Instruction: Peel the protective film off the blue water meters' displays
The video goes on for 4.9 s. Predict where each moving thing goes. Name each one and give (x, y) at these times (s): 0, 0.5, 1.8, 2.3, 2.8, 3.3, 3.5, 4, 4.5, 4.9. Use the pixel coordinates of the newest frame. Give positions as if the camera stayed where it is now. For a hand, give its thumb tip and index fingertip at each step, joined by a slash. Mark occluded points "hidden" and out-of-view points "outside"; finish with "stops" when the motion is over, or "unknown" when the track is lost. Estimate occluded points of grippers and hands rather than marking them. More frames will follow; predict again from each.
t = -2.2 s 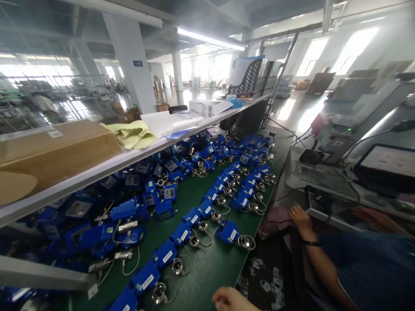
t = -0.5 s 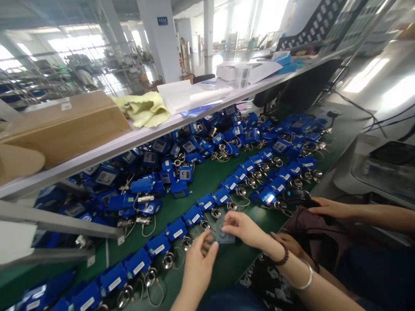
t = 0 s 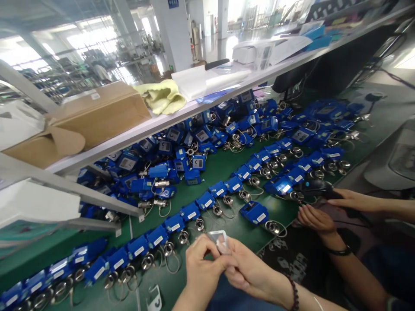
blue water meter: (255, 213) (255, 213) (255, 213) (255, 213) (255, 213) (257, 212) (256, 213) (230, 246) (159, 308) outside
grey faceplate sticker with window: (219, 243) (224, 262) (229, 239) (265, 258) (272, 240) (285, 209) (284, 206) (242, 208) (220, 236) outside
white backing paper: hidden hidden (212, 296) (272, 275) hidden hidden hidden hidden hidden hidden
left hand: (232, 252)/(218, 264) (203, 293)/(209, 298) outside (260, 263)/(252, 246) (272, 239)/(267, 246) (248, 205)/(250, 215) (254, 209)/(254, 210) (224, 265)/(209, 229) outside/(122, 298) outside
right hand: (218, 241)/(219, 252) (210, 278)/(214, 276) (226, 239)/(225, 243) (294, 262)/(285, 260) (285, 256)/(279, 248) (297, 212)/(295, 217) (299, 214)/(295, 213) (244, 246)/(245, 219) (206, 291)/(208, 279) outside

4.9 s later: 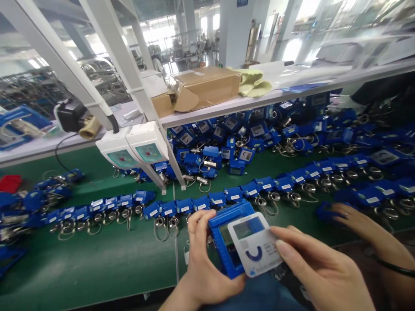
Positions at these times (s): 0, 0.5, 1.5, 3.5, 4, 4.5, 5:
blue water meter: (233, 237) (241, 246) (237, 241) hidden hidden hidden hidden
grey faceplate sticker with window: (255, 244) (247, 251) (245, 247) hidden hidden hidden hidden
grey faceplate sticker with window: hidden hidden (269, 214) (269, 214) (269, 214) (265, 213) (260, 215)
left hand: (240, 267)/(213, 215) (246, 277)/(215, 220) (241, 263)/(228, 243) unknown
right hand: (275, 243)/(266, 229) (269, 249)/(259, 248) (264, 232)/(247, 216) unknown

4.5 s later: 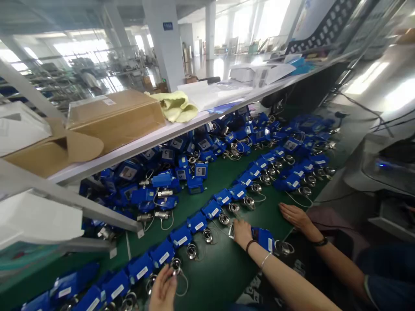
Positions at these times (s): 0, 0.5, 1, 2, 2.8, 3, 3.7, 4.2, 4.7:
grey faceplate sticker with window: (233, 231) (226, 246) (213, 277) outside outside outside outside outside (186, 280)
left hand: (172, 273)/(166, 267) (203, 283)/(194, 272) unknown
right hand: (233, 229)/(235, 224) (230, 232)/(232, 227) (207, 286)/(214, 280) outside unknown

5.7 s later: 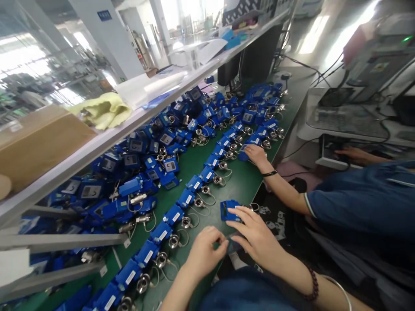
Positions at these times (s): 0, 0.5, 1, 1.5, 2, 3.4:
blue water meter: (230, 210) (231, 212) (211, 248) outside outside outside
grey faceplate sticker with window: (232, 243) (241, 184) (198, 208) (163, 295) outside outside
left hand: (222, 240)/(224, 245) (228, 208)/(233, 213) (199, 256)/(192, 228) outside outside outside
right hand: (235, 234)/(229, 228) (249, 192)/(245, 188) (208, 235)/(203, 208) outside/(166, 284) outside outside

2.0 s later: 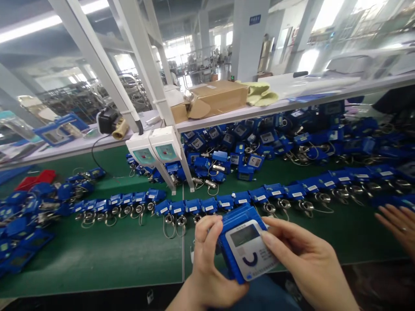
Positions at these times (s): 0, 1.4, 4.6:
blue water meter: (245, 244) (240, 236) hidden
grey faceplate sticker with window: (251, 250) (248, 237) hidden
left hand: (236, 269)/(220, 224) (241, 255)/(233, 235) (238, 220)/(235, 223)
right hand: (263, 237)/(257, 222) (261, 218)/(249, 195) (265, 219)/(267, 217)

